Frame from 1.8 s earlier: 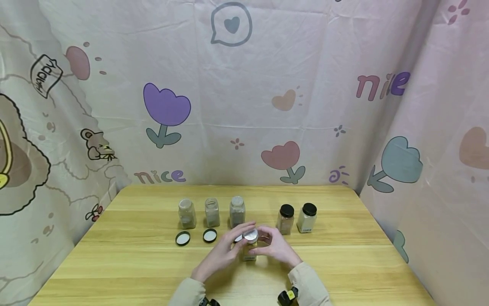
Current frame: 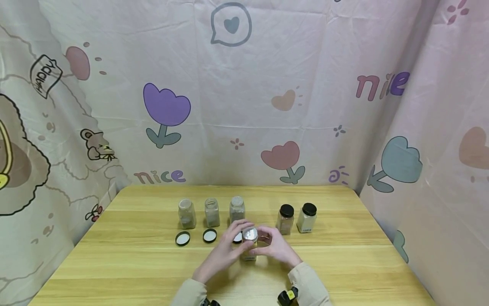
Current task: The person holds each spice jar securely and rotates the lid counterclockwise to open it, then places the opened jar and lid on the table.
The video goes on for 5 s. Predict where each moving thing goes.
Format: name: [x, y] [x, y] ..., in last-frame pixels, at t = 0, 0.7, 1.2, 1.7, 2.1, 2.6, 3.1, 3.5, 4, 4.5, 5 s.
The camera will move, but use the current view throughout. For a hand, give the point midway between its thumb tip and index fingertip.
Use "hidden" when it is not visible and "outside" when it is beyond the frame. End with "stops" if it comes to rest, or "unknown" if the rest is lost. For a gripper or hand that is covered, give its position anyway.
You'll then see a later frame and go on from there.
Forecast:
glass jar of yellow spice: [250, 249] [250, 249] [250, 249] [250, 247] [254, 243] [257, 237] [260, 230] [260, 223] [260, 216] stops
silver jar lid: [250, 234] [250, 233] [250, 235] [245, 229] [241, 226] [243, 234] [245, 240] [248, 245] [252, 246] [255, 243] [258, 239]
left hand: [249, 237] [250, 236] [248, 238] [245, 228] [241, 227] [240, 238] [241, 245] [245, 248] [250, 249] [251, 246] [255, 242]
right hand: [243, 245] [243, 246] [244, 246] [244, 246] [247, 244] [252, 238] [255, 228] [256, 221] [257, 213] [262, 211] [272, 206]

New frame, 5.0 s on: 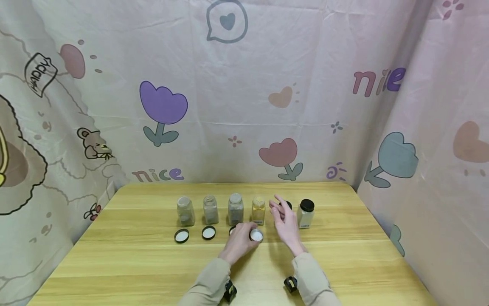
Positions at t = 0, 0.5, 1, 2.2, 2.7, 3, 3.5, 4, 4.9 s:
glass jar of brown spice: [283, 217] [283, 217] [283, 219] [282, 223] [281, 229] [279, 233] [271, 241] [256, 245] [247, 244]
black jar lid: [286, 206] [286, 206] [284, 207] [284, 210] [284, 217] [282, 221] [274, 229] [258, 233] [248, 230]
left hand: [254, 238] [253, 238] [245, 235] [236, 226] [232, 223] [233, 224] [233, 224] [233, 222] [243, 228]
right hand: [270, 203] [284, 201] [280, 205] [283, 214] [279, 219] [276, 225] [267, 237] [251, 241] [243, 240]

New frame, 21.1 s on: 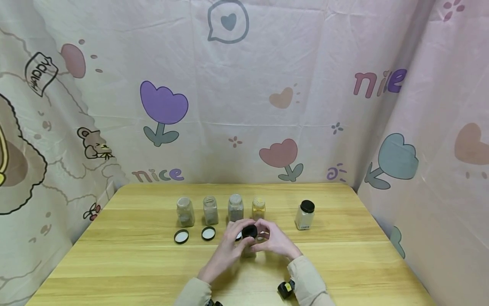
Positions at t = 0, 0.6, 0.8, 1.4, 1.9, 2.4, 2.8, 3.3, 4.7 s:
glass jar of brown spice: [249, 247] [249, 247] [249, 247] [250, 248] [249, 247] [250, 249] [249, 248] [249, 245] [274, 234]
left hand: [250, 234] [249, 235] [248, 236] [250, 232] [246, 234] [250, 234] [248, 234] [245, 225] [246, 244]
right hand: [245, 244] [244, 244] [244, 244] [244, 244] [244, 244] [244, 244] [244, 244] [245, 245] [270, 235]

